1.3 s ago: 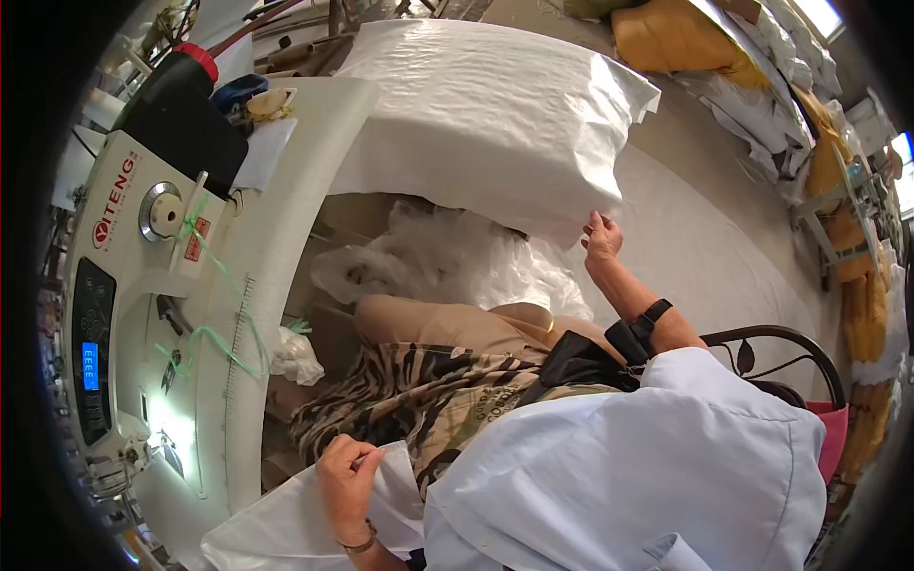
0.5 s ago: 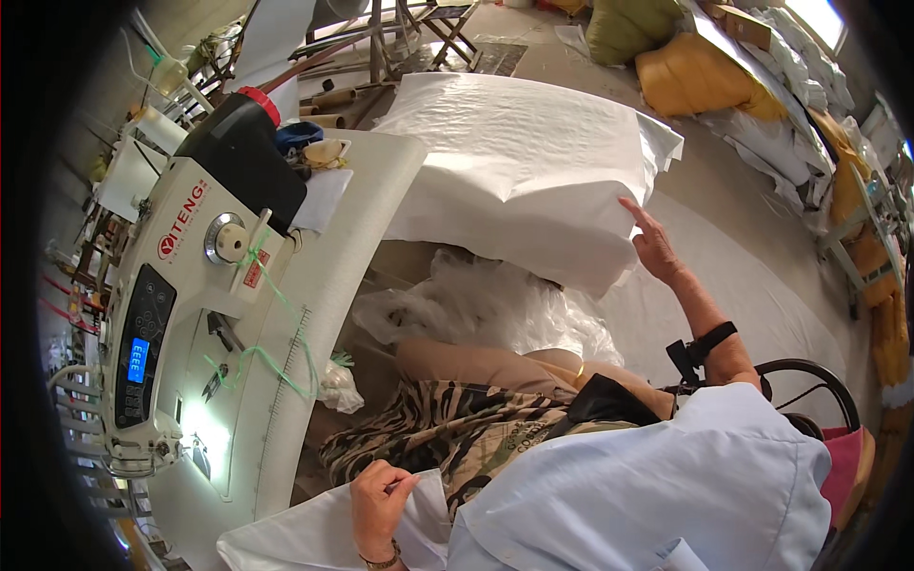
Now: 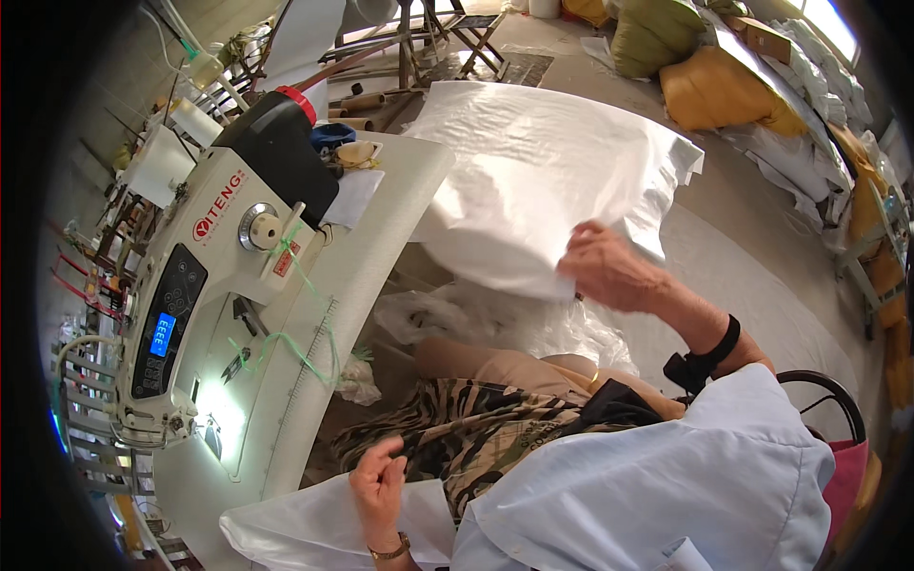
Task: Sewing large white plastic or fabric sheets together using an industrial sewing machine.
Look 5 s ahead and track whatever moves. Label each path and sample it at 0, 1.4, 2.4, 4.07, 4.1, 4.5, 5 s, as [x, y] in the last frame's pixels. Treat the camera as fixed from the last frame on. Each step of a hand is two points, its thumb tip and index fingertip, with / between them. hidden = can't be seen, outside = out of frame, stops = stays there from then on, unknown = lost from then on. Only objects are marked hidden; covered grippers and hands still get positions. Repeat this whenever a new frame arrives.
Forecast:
white woven plastic sheet: [536, 193] outside [311, 549] [289, 570] [289, 570] [312, 569] [310, 562]
large glossy white plastic sheet: [307, 528] outside stops
right hand: [571, 280]/[572, 281] outside [250, 374]/[271, 381] [319, 476]/[309, 470] [319, 478]/[310, 471] [302, 485]/[313, 472] [287, 467]/[283, 465]

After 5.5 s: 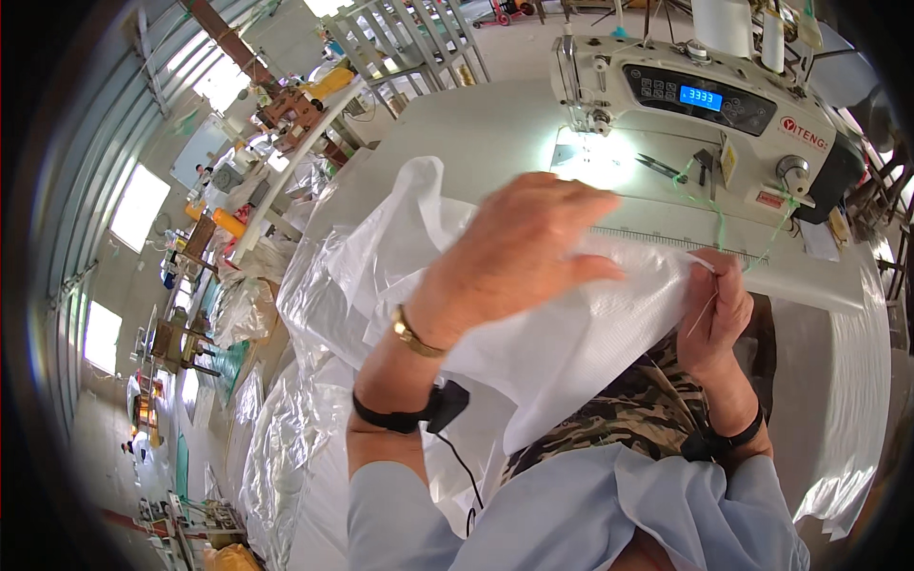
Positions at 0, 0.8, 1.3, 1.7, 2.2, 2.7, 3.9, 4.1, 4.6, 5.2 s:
white woven plastic sheet: [528, 335] [553, 264] [595, 225] [587, 230] [594, 229] [588, 227] [619, 249] [615, 249] [604, 312] [644, 349]
left hand: [613, 252]/[605, 212] [579, 144]/[569, 140] [559, 50]/[550, 56] [590, 57]/[581, 62] [584, 58]/[570, 70] [593, 64]/[582, 70] [515, 26]/[501, 68] [505, 20]/[500, 55] [560, 157]/[548, 175] [656, 244]/[632, 248]
right hand: [697, 266]/[691, 255] [583, 343]/[576, 333] [661, 293]/[675, 281] [580, 291]/[576, 281] [605, 302]/[612, 291] [579, 312]/[579, 300] [659, 275]/[667, 269] [659, 282]/[671, 277] [653, 348]/[664, 357] [665, 285]/[638, 285]

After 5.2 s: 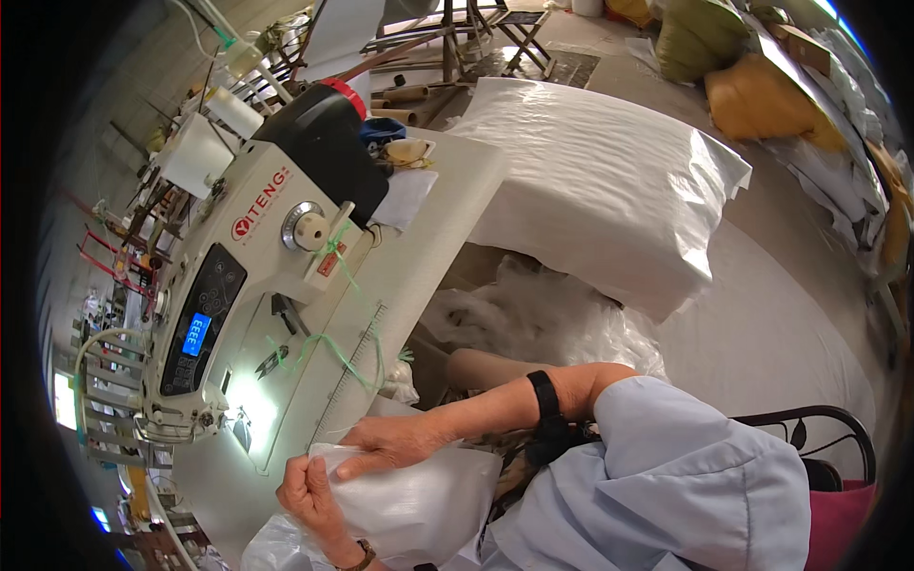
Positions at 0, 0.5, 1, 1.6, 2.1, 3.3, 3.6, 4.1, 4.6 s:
white woven plastic sheet: [407, 500] [384, 502] [383, 524] [350, 519] [331, 511] [349, 488] [348, 492] [350, 502] [349, 513]
left hand: [312, 455]/[314, 470] [318, 433]/[321, 459] [314, 434]/[325, 460] [259, 433]/[271, 448] [233, 431]/[246, 444] [262, 414]/[265, 428] [261, 440]/[255, 439] [275, 441]/[264, 433] [286, 445]/[264, 431]
right hand: [343, 480]/[351, 472] [359, 452]/[327, 420] [372, 453]/[324, 425] [290, 456]/[307, 453] [264, 437]/[242, 420] [275, 428]/[270, 422] [279, 426]/[274, 420] [279, 431]/[268, 417] [277, 435]/[272, 421]

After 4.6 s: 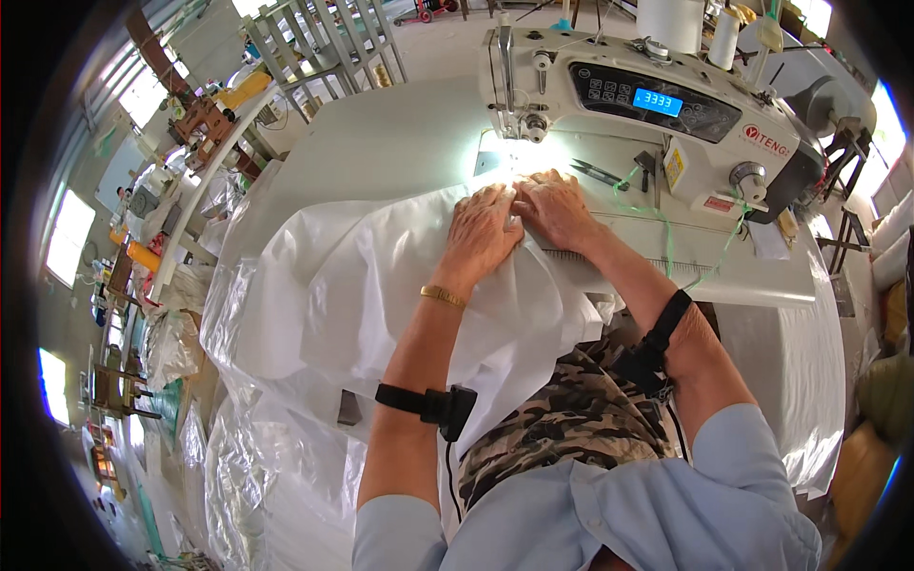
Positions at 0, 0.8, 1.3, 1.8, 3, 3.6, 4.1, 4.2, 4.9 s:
white woven plastic sheet: [464, 314] [436, 290] [426, 278] [416, 278] [397, 280] [407, 277] [427, 286] [428, 283] [451, 300]
left hand: [516, 221]/[510, 189] [507, 217]/[503, 187] [508, 198]/[505, 178] [502, 201]/[500, 180] [502, 198]/[499, 189] [504, 220]/[495, 188] [487, 433]/[469, 412] [480, 423]/[469, 415] [474, 457]/[459, 442]
right hand: [515, 206]/[521, 194] [508, 203]/[515, 188] [516, 190]/[522, 185] [527, 147]/[534, 141] [531, 176]/[536, 181] [562, 252]/[560, 240] [555, 354]/[557, 346] [545, 353]/[544, 344] [498, 479]/[489, 479]

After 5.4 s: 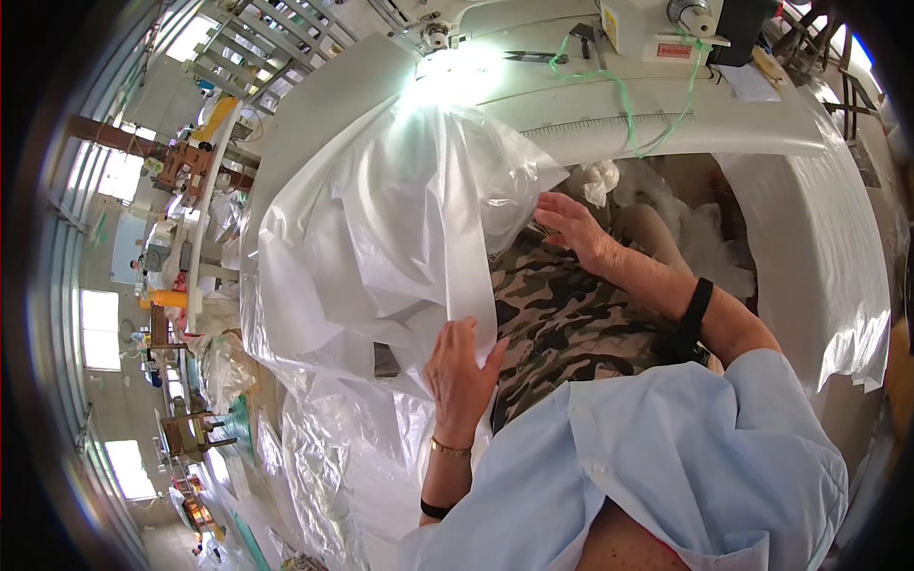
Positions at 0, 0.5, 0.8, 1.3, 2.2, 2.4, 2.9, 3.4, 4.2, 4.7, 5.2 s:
white woven plastic sheet: [407, 221] [413, 235] [420, 237] [419, 237] [401, 241] [404, 235] [416, 255] [436, 265] [402, 257] [389, 256] [397, 277]
left hand: [489, 338]/[476, 329] [459, 369]/[461, 357] [495, 363]/[498, 358] [493, 352]/[495, 351] [438, 349]/[436, 352] [437, 345]/[436, 351] [404, 328]/[403, 332] [472, 346]/[473, 350] [341, 329]/[339, 330] [457, 357]/[459, 356] [481, 332]/[481, 331]
right hand: [539, 208]/[536, 210] [520, 330]/[524, 336] [523, 407]/[537, 392] [512, 427]/[525, 411] [476, 282]/[474, 275] [568, 180]/[575, 162] [508, 311]/[533, 305] [503, 408]/[513, 396] [427, 325]/[406, 269] [421, 332]/[389, 319] [469, 270]/[464, 265]

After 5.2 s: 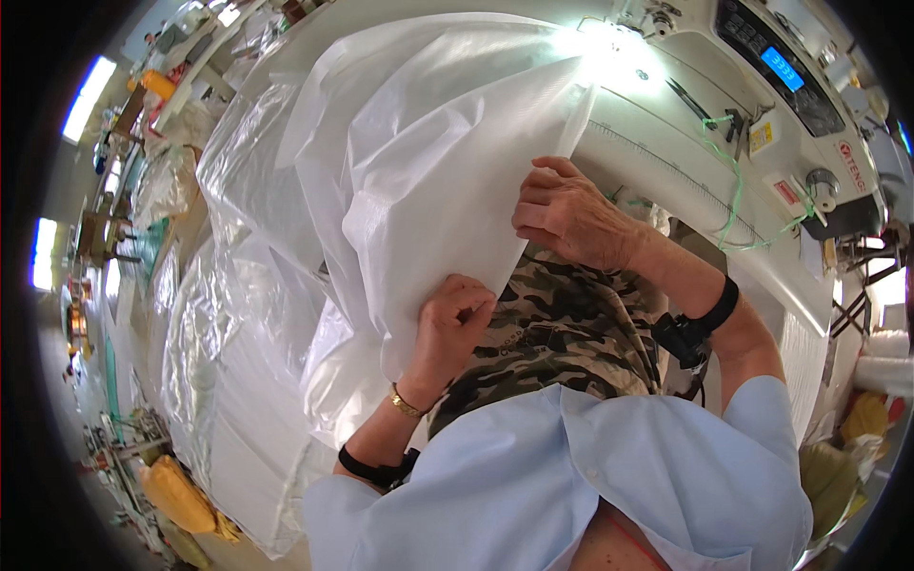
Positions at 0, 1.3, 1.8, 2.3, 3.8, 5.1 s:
white woven plastic sheet: [443, 193] [434, 196] [438, 174] [451, 172] [473, 81] [452, 123]
left hand: [490, 299]/[492, 298] [480, 285]/[488, 262] [481, 270]/[490, 257] [468, 278]/[479, 260] [595, 111]/[586, 113] [431, 296]/[435, 304]
right hand: [526, 235]/[526, 228] [522, 227]/[532, 215] [547, 188]/[564, 167] [577, 133]/[587, 109] [601, 95]/[606, 90] [531, 212]/[528, 209]

